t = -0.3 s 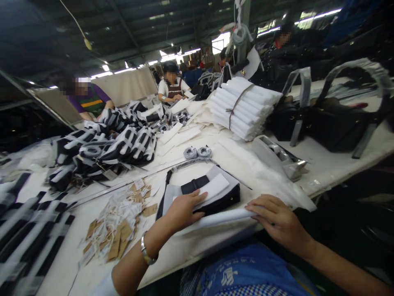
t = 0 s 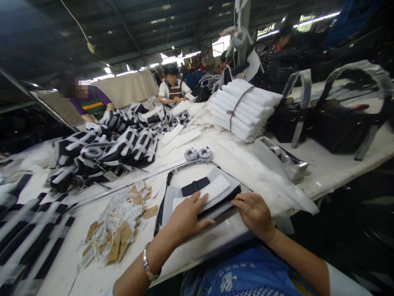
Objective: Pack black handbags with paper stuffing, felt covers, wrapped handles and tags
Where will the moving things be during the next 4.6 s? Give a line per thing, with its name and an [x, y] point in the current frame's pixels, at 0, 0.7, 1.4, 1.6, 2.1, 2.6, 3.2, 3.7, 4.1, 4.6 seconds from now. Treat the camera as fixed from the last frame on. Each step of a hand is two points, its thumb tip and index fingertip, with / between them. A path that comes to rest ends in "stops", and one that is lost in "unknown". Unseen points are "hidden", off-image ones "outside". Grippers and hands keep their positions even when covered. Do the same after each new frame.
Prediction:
black handbag with felt cover and white pad: [198, 196] [198, 196] [198, 196] [199, 197] [198, 197] [195, 199] [194, 196] [190, 195] [197, 200] [197, 200]
long white foam strip: [219, 215] [211, 220] [227, 206] [232, 203] [233, 200] [232, 197] [230, 195] [220, 195] [223, 202] [227, 210]
coiled wrapped strap: [206, 154] [206, 154] [206, 154] [206, 154] [206, 154] [206, 154] [206, 154] [206, 154] [202, 153] [200, 144]
left hand: [208, 221]/[207, 196] [192, 220]/[209, 204] [199, 214]/[215, 200] [197, 215]/[215, 200] [197, 215]/[214, 200] [204, 216]/[208, 200] [203, 213]/[207, 198] [195, 210]/[201, 195] unknown
right hand: [240, 201]/[231, 202] [231, 203]/[217, 199] [237, 205]/[223, 201] [249, 205]/[242, 197] [238, 204]/[232, 198] [227, 198]/[224, 194] [226, 195]/[224, 193] [245, 189]/[240, 189] [204, 161]/[197, 155] [221, 152]/[216, 151]

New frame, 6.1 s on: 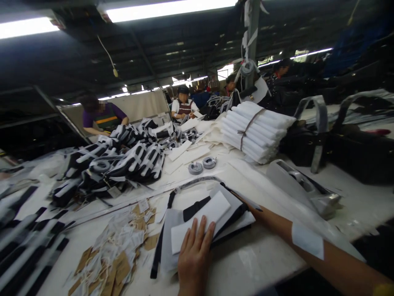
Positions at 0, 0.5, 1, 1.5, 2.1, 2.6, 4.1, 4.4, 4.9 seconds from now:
black handbag with felt cover and white pad: [201, 220] [206, 225] stops
long white foam strip: [237, 224] [235, 240] [233, 242] [235, 241] [231, 244] hidden hidden hidden hidden
thin translucent wrapping strip: [246, 206] [220, 195] [215, 188] [218, 188] [229, 214] [232, 217] [243, 241] stops
left hand: [202, 242]/[213, 223] [216, 247]/[221, 232] [214, 247]/[220, 233] [214, 247]/[220, 232] [226, 253]/[224, 234] [227, 245]/[231, 230] [230, 244]/[232, 231] [229, 244]/[232, 230] [236, 252]/[234, 229]
right hand: [234, 200]/[229, 195] [212, 187]/[216, 188] [208, 186]/[211, 186] [215, 190]/[214, 192] [241, 220]/[224, 220] [244, 220]/[230, 224] [215, 211]/[214, 203] [224, 213]/[217, 210] [249, 241]/[236, 237]

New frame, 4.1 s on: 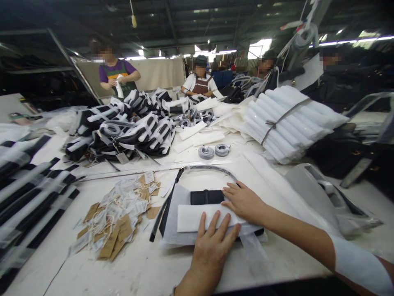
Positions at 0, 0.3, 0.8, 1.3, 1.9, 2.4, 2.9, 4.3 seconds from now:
thin translucent wrapping strip: [246, 237] [248, 240] [246, 240] [251, 251] [254, 260] [256, 272] [261, 280] [240, 218]
left hand: [235, 238]/[240, 226] [234, 238]/[240, 226] [239, 247]/[242, 226] [241, 236]/[242, 227] [243, 238]/[242, 228] [246, 237]/[241, 226] [244, 236]/[241, 225] [240, 235]/[239, 222]
right hand: [222, 201]/[221, 193] [233, 206]/[225, 201] [256, 241]/[243, 234] [258, 243]/[246, 235] [266, 288]/[255, 271] [274, 293]/[260, 287] [273, 284]/[255, 265] [245, 215]/[237, 217]

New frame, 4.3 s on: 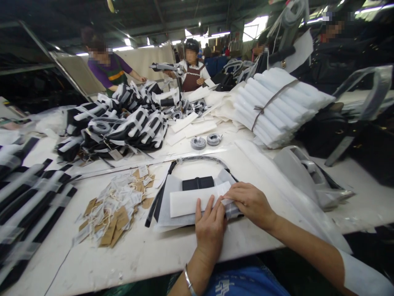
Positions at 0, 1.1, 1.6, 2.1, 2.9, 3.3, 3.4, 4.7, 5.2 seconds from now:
left hand: [226, 214]/[226, 203] [219, 222]/[231, 204] [218, 221]/[231, 205] [217, 221]/[231, 204] [219, 223]/[231, 205] [221, 225]/[227, 203] [222, 224]/[227, 202] [228, 226]/[230, 207] [229, 225]/[230, 207]
right hand: [231, 197]/[224, 200] [248, 183]/[245, 180] [327, 164]/[330, 175] [380, 164]/[363, 176] [298, 211]/[296, 216] [232, 198]/[214, 192] [231, 197]/[212, 193] [218, 187]/[216, 175] [222, 199]/[206, 174]

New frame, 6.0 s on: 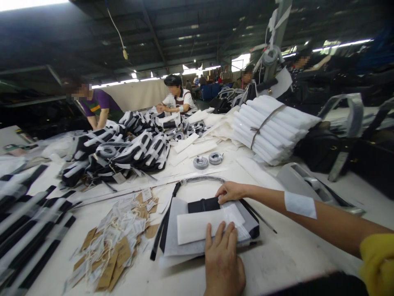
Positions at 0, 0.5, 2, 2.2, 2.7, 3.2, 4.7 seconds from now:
black handbag with felt cover and white pad: [206, 222] [205, 224] [202, 213] [200, 210] [212, 203] [212, 204] [203, 194]
long white foam strip: hidden hidden [214, 229] [212, 225] [223, 218] [221, 220] [210, 205]
thin translucent wrapping strip: [233, 215] [231, 220] [231, 203] [226, 199] [235, 191] [235, 191] [220, 176]
thin translucent wrapping strip: hidden hidden hidden hidden hidden [306, 215] [224, 235]
left hand: [238, 253]/[240, 231] [234, 254]/[241, 232] [184, 246]/[190, 226] [184, 238]/[192, 224] [197, 228]/[205, 215] [197, 229]/[204, 215] [190, 225]/[190, 207]
right hand: [219, 204]/[216, 200] [230, 225]/[219, 216] [219, 274]/[222, 270] [224, 263]/[221, 257] [340, 194]/[339, 195] [308, 217]/[309, 221] [208, 220]/[204, 211]

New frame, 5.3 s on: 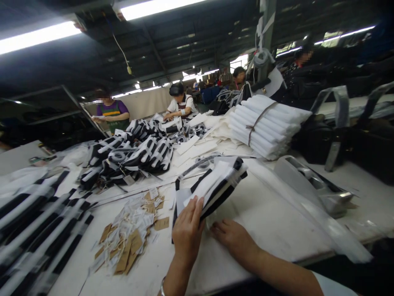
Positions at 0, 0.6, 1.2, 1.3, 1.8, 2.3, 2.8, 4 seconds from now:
black handbag with felt cover and white pad: [209, 190] [228, 211] [229, 215] [229, 214] [230, 213] [232, 209] [231, 212] [234, 210]
long white foam strip: [222, 196] hidden hidden hidden hidden hidden hidden [243, 235]
thin translucent wrapping strip: [230, 172] hidden hidden hidden hidden [255, 205] [256, 207] [260, 205]
thin translucent wrapping strip: [211, 226] [208, 201] [207, 184] [206, 183] [199, 171] [205, 212] [211, 226] [232, 266]
left hand: [198, 214]/[202, 199] [215, 232]/[224, 225] [222, 237]/[228, 231] [222, 236]/[228, 231] [223, 236]/[231, 229] [219, 235]/[224, 226] [213, 238]/[217, 232] [219, 239]/[217, 230]
right hand: [217, 232]/[211, 232] [217, 199]/[214, 198] [205, 183]/[207, 183] [205, 182]/[207, 183] [196, 176]/[197, 176] [212, 216]/[203, 219] [218, 226]/[210, 229] [235, 295]/[232, 259]

